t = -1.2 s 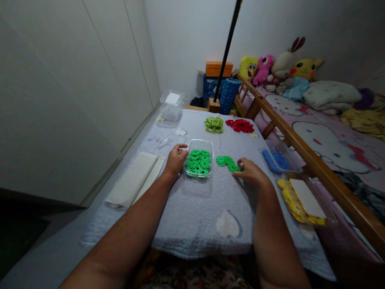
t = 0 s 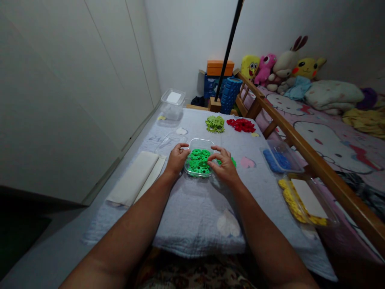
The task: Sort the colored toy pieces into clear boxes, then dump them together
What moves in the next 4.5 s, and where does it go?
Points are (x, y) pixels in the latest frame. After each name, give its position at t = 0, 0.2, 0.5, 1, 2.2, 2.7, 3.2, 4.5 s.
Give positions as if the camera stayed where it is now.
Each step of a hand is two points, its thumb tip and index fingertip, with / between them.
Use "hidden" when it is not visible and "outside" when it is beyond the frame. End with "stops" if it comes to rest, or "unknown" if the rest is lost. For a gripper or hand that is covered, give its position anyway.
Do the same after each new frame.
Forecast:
green snowflake toy piece: hidden hidden hidden (231, 167) (213, 160) (206, 167) hidden hidden
right hand: (208, 163)/(207, 163) (205, 163)/(203, 164) (203, 162)/(200, 161) (232, 157)/(230, 155) (217, 159)/(216, 160) (209, 165)/(208, 166) (228, 158)/(227, 155) (223, 155)/(224, 157)

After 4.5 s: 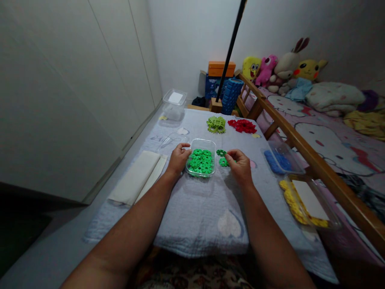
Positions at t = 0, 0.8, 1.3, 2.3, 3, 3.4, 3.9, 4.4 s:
green snowflake toy piece: hidden hidden hidden (225, 155) (199, 153) (196, 153) hidden hidden
right hand: (225, 155)/(226, 157) (216, 155)/(215, 153) (231, 162)/(232, 157) (229, 155)/(230, 158) (204, 154)/(202, 155) (201, 156)/(197, 155) (230, 157)/(227, 154) (232, 165)/(231, 161)

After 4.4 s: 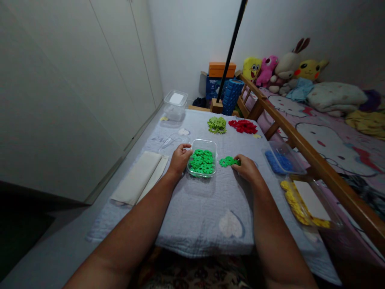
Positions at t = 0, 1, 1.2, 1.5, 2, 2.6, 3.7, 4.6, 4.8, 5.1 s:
green snowflake toy piece: (235, 162) (208, 154) hidden hidden hidden hidden hidden hidden hidden hidden
green snowflake toy piece: hidden hidden hidden hidden (229, 159) (230, 159) (204, 160) hidden hidden hidden
right hand: (233, 165)/(232, 162) (213, 153)/(211, 153) (212, 153)/(210, 152) (222, 150)/(220, 148) (232, 158)/(231, 157) (230, 161)/(231, 158) (209, 160)/(207, 160) (231, 156)/(230, 152) (225, 162)/(226, 156) (224, 164)/(223, 161)

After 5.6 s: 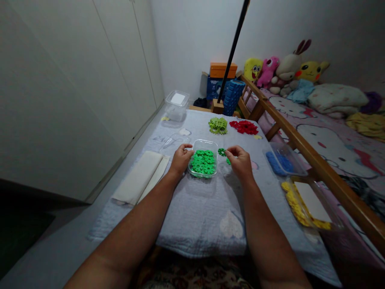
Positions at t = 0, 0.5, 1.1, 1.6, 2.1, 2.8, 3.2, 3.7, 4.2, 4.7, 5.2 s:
clear plastic box: (203, 159) (204, 159) (203, 159) (204, 160) (204, 159) (203, 159) (203, 159) (204, 159) (206, 160) (214, 157) (214, 158)
green snowflake toy piece: (222, 152) (208, 161) hidden hidden hidden hidden hidden hidden hidden hidden hidden
green snowflake toy piece: (229, 161) hidden hidden (229, 160) (230, 161) (209, 160) (208, 162) hidden hidden hidden hidden
left hand: (195, 152)/(193, 148) (195, 152)/(193, 148) (195, 151)/(193, 148) (195, 151)/(193, 148) (195, 152)/(193, 148) (195, 152)/(193, 148) (195, 152)/(193, 148) (194, 151)/(193, 148) (193, 148)/(193, 148) (183, 154)/(184, 150) (181, 154)/(181, 152)
right hand: (225, 152)/(226, 154) (212, 158)/(211, 159) (223, 153)/(221, 150) (229, 162)/(229, 159) (231, 160)/(230, 159) (213, 159)/(211, 159) (212, 161)/(209, 161) (216, 156)/(217, 152) (219, 157)/(220, 150) (228, 154)/(229, 149) (227, 154)/(227, 150)

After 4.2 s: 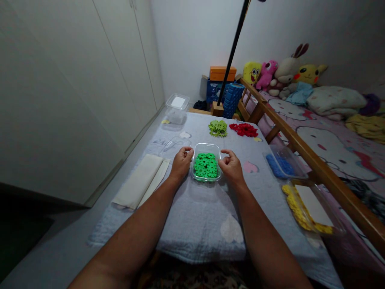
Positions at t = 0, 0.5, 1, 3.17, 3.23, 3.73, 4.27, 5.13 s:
clear plastic box: (206, 163) (214, 160) (215, 161) (215, 162) (215, 161) (215, 161) (215, 160) (212, 158)
clear plastic lid: (174, 147) (177, 146) (177, 147) (216, 156) (216, 156) (216, 156) (216, 156) (213, 153)
left hand: (194, 151)/(193, 151) (183, 157)/(184, 153) (182, 157)/(181, 155) (204, 157)/(202, 153) (204, 157)/(203, 153) (206, 157)/(203, 153) (206, 157)/(203, 153) (203, 156)/(199, 151)
right hand: (219, 160)/(220, 153) (228, 157)/(229, 152) (228, 157)/(228, 153) (223, 157)/(227, 151) (223, 158)/(226, 151) (223, 157)/(226, 152) (223, 157)/(225, 152) (221, 154)/(223, 150)

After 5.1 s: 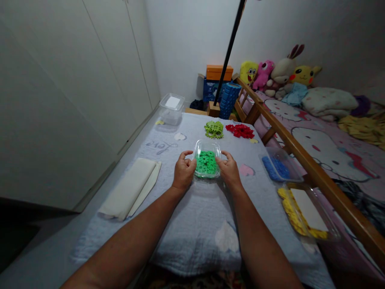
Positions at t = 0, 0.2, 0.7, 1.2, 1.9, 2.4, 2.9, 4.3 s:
clear plastic box: (207, 161) (206, 161) (205, 159) (205, 159) (204, 157) (192, 152) (190, 150) (202, 149)
clear plastic lid: (208, 157) (207, 157) (206, 156) (205, 156) (205, 154) (192, 148) (190, 146) (202, 145)
left hand: (197, 160)/(194, 154) (196, 158)/(193, 154) (195, 158)/(193, 155) (196, 158)/(193, 155) (195, 157)/(192, 154) (181, 150)/(179, 149) (181, 154)/(173, 148) (190, 150)/(188, 146)
right hand: (216, 157)/(219, 152) (216, 158)/(218, 153) (216, 160)/(216, 154) (216, 160)/(216, 154) (215, 158)/(215, 153) (214, 159)/(215, 154) (213, 162)/(213, 156) (238, 143)/(244, 139)

